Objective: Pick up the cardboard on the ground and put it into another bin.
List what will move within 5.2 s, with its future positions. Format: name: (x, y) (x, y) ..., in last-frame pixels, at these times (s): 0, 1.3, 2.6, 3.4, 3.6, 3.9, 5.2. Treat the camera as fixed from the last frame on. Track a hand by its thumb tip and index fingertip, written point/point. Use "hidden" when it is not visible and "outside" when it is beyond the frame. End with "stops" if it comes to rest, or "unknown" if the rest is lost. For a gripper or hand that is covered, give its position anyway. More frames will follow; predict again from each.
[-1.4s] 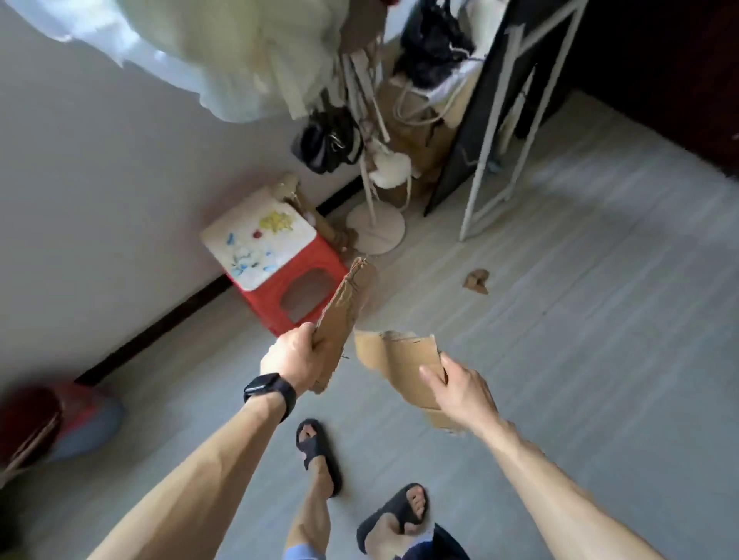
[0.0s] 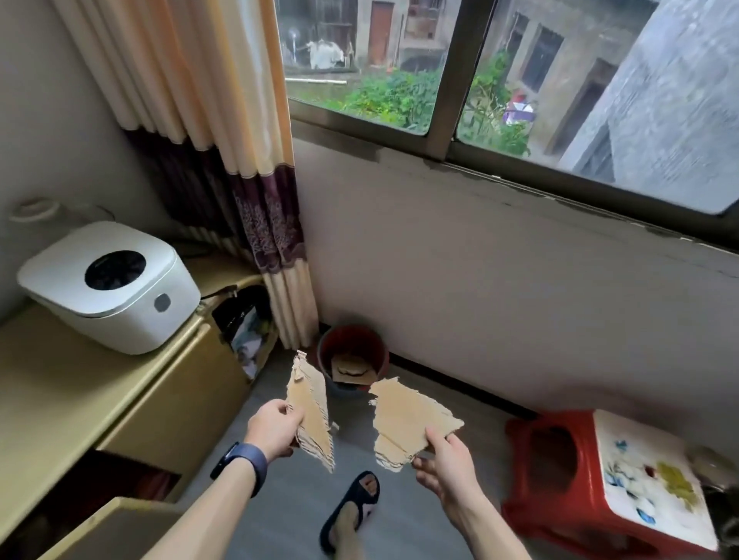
long torn cardboard piece: (311, 409) (348, 359) stops
wide torn cardboard piece: (406, 420) (355, 379) stops
left hand: (300, 412)/(299, 416) (326, 322)/(325, 325) outside outside outside outside outside
right hand: (427, 431)/(421, 435) (363, 322)/(367, 332) outside outside outside outside outside

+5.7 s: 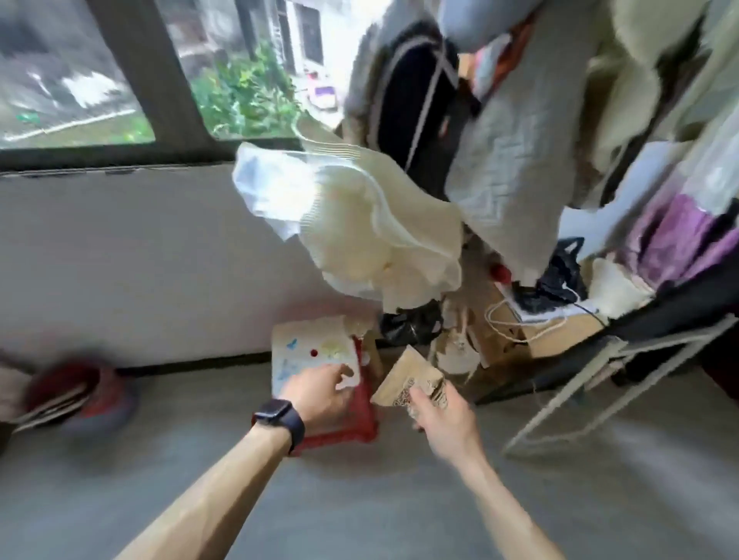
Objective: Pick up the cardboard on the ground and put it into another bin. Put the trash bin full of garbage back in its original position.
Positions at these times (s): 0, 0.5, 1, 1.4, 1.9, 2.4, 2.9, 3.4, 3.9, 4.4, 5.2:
small crumpled cardboard scrap: (410, 381) (69, 433) outside outside (59, 397) (68, 382) (68, 382) hidden hidden hidden hidden
left hand: (354, 386)/(355, 373) outside outside outside outside/(2, 408) (3, 444)/(25, 418) outside/(17, 500) outside outside outside outside
right hand: (414, 391)/(412, 395) outside/(0, 479) outside outside (14, 378)/(28, 387) (27, 421)/(47, 412) outside outside outside outside outside

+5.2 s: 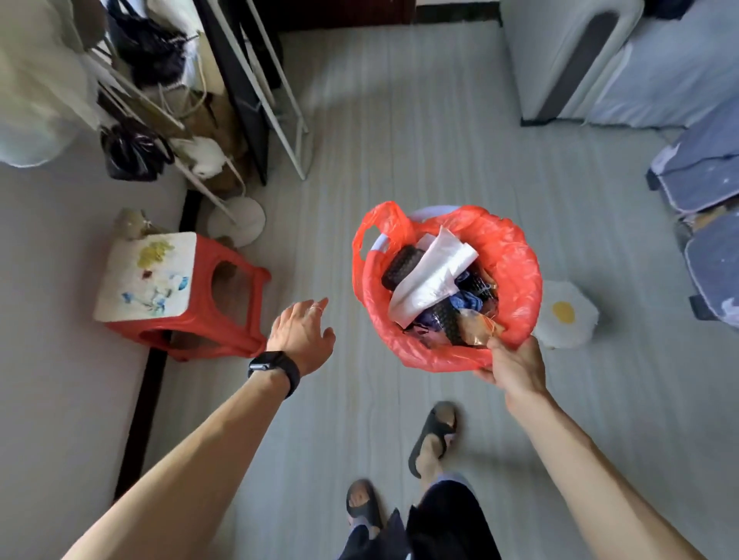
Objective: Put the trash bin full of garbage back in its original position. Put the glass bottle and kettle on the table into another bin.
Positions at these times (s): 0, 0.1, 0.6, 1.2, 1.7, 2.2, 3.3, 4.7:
full trash bin with red bag: (448, 288) (451, 255) (476, 107) outside outside outside outside hidden
left hand: (329, 329)/(321, 297) (334, 290)/(326, 259) (373, 126)/(360, 107) outside outside outside outside outside
right hand: (485, 333)/(488, 334) (490, 300)/(491, 298) (518, 118)/(520, 126) outside outside outside (464, 1)/(467, 2) outside

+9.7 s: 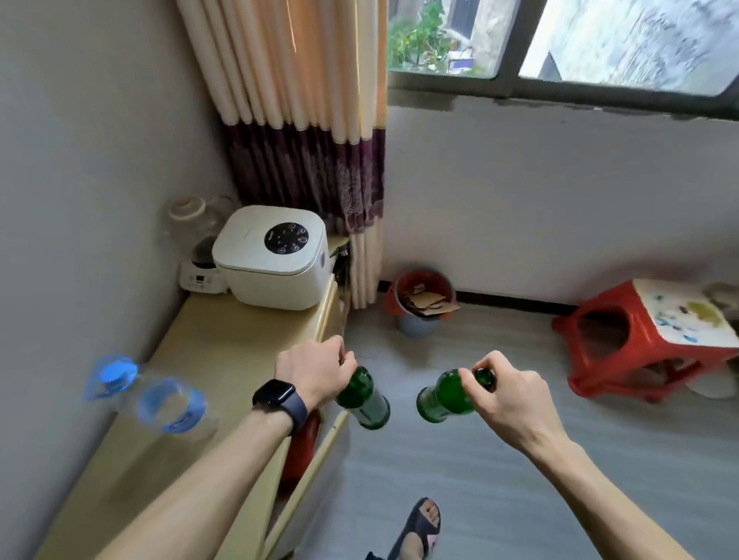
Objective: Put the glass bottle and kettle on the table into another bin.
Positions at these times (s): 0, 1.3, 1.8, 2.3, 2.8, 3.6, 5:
green glass bottle: (364, 398) (411, 281) (408, 289) (411, 292) (410, 287) (410, 293) hidden
green glass bottle: (450, 395) (454, 282) (439, 284) (440, 291) (438, 294) (436, 294) hidden
left hand: (354, 349)/(335, 358) (406, 279)/(409, 284) (412, 292)/(413, 298) (422, 301)/(403, 294) (418, 288)/(402, 288) (418, 304)/(409, 301) (223, 415)/(211, 413)
right hand: (462, 373)/(480, 379) (467, 266)/(469, 276) (448, 277)/(448, 276) (455, 286)/(456, 290) (447, 283)/(451, 285) (448, 294)/(449, 293) (267, 318)/(244, 304)

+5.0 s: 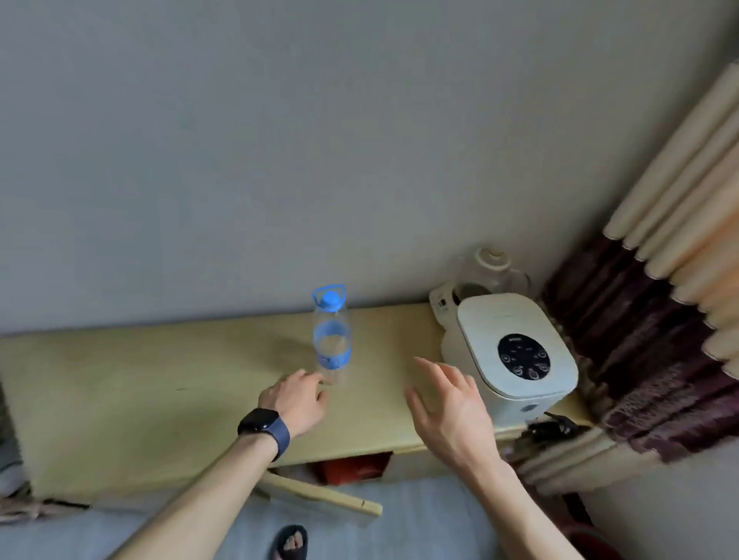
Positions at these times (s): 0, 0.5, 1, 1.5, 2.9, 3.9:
clear plastic bottle with blue cap and handle: (331, 338) (307, 322) (354, 344) outside outside outside
left hand: (325, 389)/(327, 377) (274, 408)/(281, 382) (290, 408)/(289, 404) (498, 526)/(487, 513) outside/(568, 553) outside
right hand: (408, 386)/(415, 358) (310, 298)/(324, 296) (373, 327)/(393, 339) outside outside outside

